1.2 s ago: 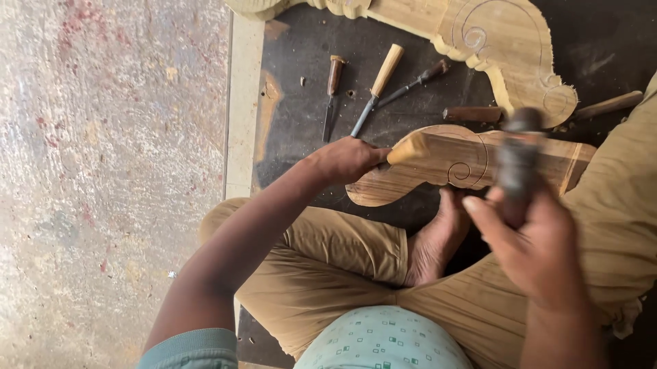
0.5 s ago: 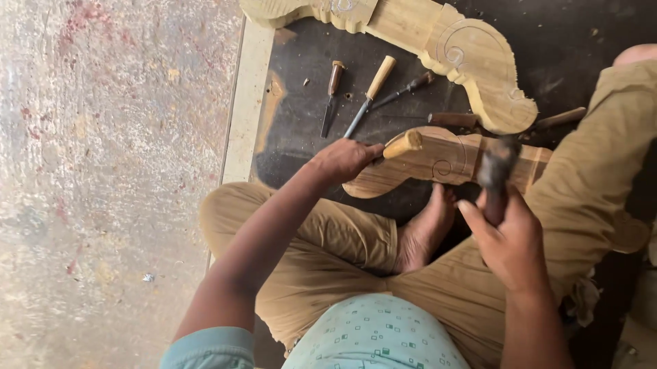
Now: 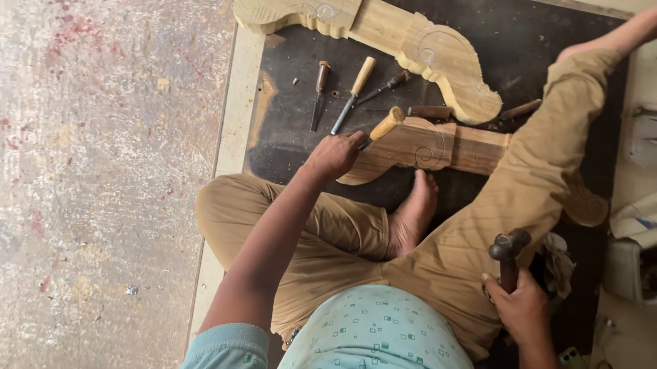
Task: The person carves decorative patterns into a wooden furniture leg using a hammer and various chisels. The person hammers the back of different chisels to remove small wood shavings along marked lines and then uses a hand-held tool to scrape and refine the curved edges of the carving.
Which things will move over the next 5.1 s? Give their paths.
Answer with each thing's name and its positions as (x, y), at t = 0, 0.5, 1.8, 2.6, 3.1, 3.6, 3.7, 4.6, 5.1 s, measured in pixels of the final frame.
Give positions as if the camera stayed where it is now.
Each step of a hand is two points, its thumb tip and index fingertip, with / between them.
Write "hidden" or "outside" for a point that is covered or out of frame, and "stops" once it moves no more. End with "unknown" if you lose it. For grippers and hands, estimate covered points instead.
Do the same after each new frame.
ball-peen hammer with dark handle: (509, 258) (524, 300) hidden (390, 143) (487, 110) (392, 135) (423, 124) (382, 121) (374, 126)
chisel with worn, flared light wooden handle: (378, 131) (382, 129) (368, 143) (361, 155) (358, 142) (360, 150) (368, 147) (372, 154) (372, 143)
left hand: (355, 147)/(363, 138) (355, 144)/(361, 141) (358, 156)/(365, 149) (353, 161)/(361, 151) (354, 158)/(355, 150) (351, 159)/(355, 153) (356, 158)/(361, 157) (356, 159)/(360, 155) (356, 159)/(357, 153)
right hand: (485, 278)/(503, 282) (497, 317)/(506, 320) (488, 168)/(492, 172) (399, 159)/(412, 150) (445, 149)/(453, 150) (400, 163)/(409, 156) (410, 155)/(419, 151) (397, 148)/(404, 141) (394, 145)/(404, 133)

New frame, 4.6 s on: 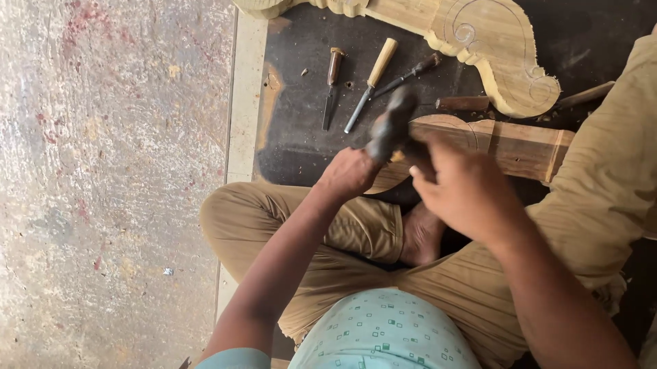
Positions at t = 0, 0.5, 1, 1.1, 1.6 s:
ball-peen hammer with dark handle: (402, 136) (393, 141) (389, 145) (388, 140) (397, 131)
chisel with worn, flared light wooden handle: (395, 157) (396, 145) (397, 133) (397, 130) hidden
right hand: (419, 170)/(428, 161) (416, 164)/(428, 151) (417, 163)/(420, 143) (418, 168)/(428, 152) (417, 161)/(424, 142)

